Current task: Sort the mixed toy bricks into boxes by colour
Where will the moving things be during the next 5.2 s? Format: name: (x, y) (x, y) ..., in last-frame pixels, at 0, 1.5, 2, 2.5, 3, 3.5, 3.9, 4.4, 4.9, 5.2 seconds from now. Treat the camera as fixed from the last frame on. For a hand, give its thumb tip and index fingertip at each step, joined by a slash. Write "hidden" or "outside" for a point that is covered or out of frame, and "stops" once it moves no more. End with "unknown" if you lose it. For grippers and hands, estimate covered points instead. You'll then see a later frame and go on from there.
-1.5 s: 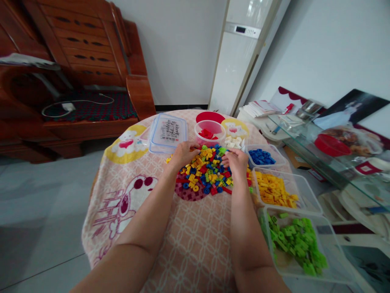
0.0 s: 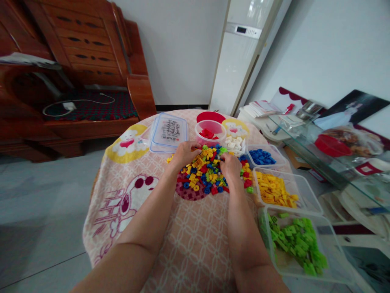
small blue toy brick: hidden hidden hidden hidden hidden (243, 158) (243, 158) (243, 157) (242, 157) (252, 152)
right hand: (223, 162)/(219, 159) (234, 155)/(235, 154) (256, 153)/(262, 151) (234, 157)/(235, 156) (241, 161)/(237, 160) (249, 153)/(248, 151) (255, 155)/(251, 152) (241, 160)/(236, 165) (245, 157)/(241, 162) (252, 153)/(250, 152)

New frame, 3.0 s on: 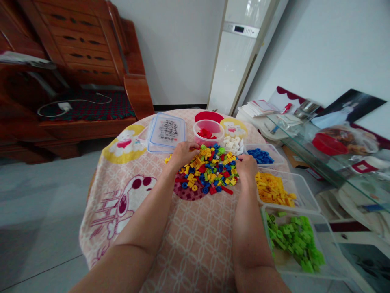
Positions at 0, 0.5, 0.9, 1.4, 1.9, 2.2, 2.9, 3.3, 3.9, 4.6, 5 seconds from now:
small blue toy brick: hidden (242, 157) (242, 157) (241, 157) (241, 157) (250, 151) hidden hidden hidden hidden hidden
right hand: (239, 161)/(235, 160) (248, 152)/(246, 150) (253, 154)/(249, 151) (239, 159)/(235, 164) (243, 156)/(239, 161) (251, 153)/(248, 151) (239, 157)/(236, 160) (228, 164)/(227, 167) (247, 151)/(246, 147) (231, 162)/(227, 166) (224, 168)/(225, 168)

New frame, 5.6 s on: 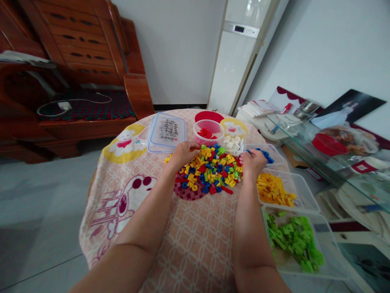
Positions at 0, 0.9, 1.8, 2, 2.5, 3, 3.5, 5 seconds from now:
right hand: (242, 153)/(245, 146) (226, 166)/(221, 166) (237, 152)/(238, 152) (256, 152)/(259, 150) (223, 157)/(220, 159) (220, 163)/(222, 161) (225, 162)/(224, 161) (229, 168)/(224, 168)

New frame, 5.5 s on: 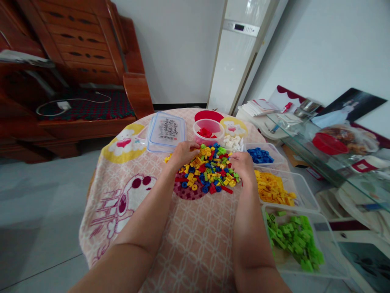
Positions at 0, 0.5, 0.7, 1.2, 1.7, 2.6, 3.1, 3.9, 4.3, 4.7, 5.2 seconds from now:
small white toy brick: hidden hidden hidden hidden hidden hidden hidden (214, 161) (227, 152) hidden hidden

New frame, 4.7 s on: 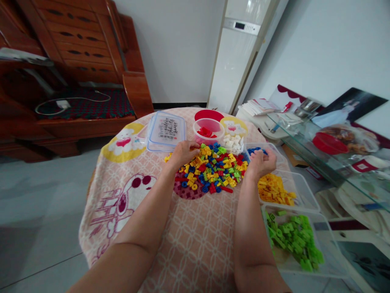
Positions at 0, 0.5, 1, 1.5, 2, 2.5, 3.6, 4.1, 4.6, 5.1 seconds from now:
right hand: (260, 153)/(267, 146) (272, 157)/(274, 147) (257, 158)/(253, 158) (250, 154)/(250, 158) (256, 149)/(252, 148) (239, 141)/(236, 140) (222, 159)/(218, 161) (224, 163)/(219, 164) (226, 158)/(221, 160) (219, 156)/(217, 160)

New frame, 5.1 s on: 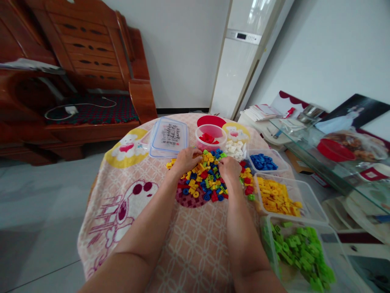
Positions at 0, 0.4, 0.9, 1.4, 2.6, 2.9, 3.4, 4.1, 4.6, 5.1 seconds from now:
small white toy brick: hidden hidden hidden hidden (233, 154) (244, 148) hidden hidden hidden hidden
right hand: (221, 162)/(220, 166) (221, 164)/(219, 167) (240, 152)/(240, 148) (220, 163)/(218, 165) (234, 154)/(231, 154) (242, 154)/(242, 150) (229, 164)/(228, 167) (227, 167)/(225, 168) (229, 166)/(226, 167) (226, 168)/(224, 171)

